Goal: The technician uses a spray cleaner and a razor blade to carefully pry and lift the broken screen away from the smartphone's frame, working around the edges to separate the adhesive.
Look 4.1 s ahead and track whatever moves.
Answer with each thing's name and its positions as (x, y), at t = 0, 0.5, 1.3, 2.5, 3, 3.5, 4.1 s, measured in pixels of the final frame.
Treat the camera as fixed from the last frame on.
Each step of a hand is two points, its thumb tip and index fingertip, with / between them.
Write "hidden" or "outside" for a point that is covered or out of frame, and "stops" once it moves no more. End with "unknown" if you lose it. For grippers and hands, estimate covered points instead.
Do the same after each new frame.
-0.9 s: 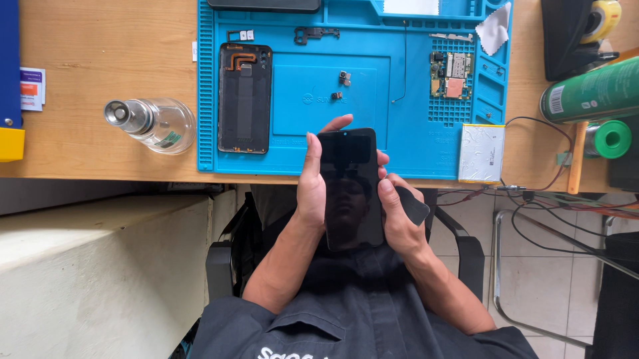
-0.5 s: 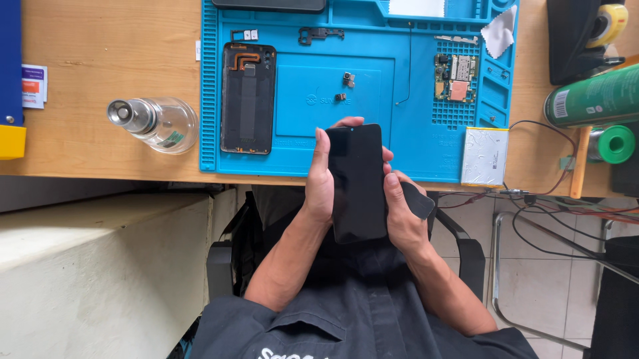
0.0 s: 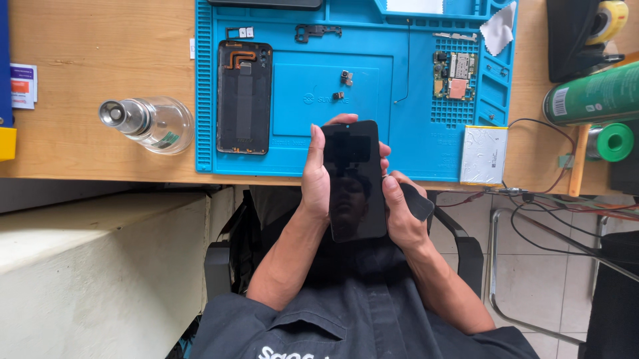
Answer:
green spray can: (597, 94) (597, 94) (597, 94) (597, 94) (563, 187) (529, 281) (418, 248)
left hand: (314, 126)/(357, 117) (316, 125)/(358, 117) (315, 127)/(356, 118) (304, 127)/(344, 114) (296, 132)/(338, 119) (297, 138)/(340, 123) (301, 143)/(344, 129)
right hand: (387, 177)/(384, 203) (387, 175)/(384, 203) (386, 183)/(385, 208) (440, 226)/(393, 200) unknown

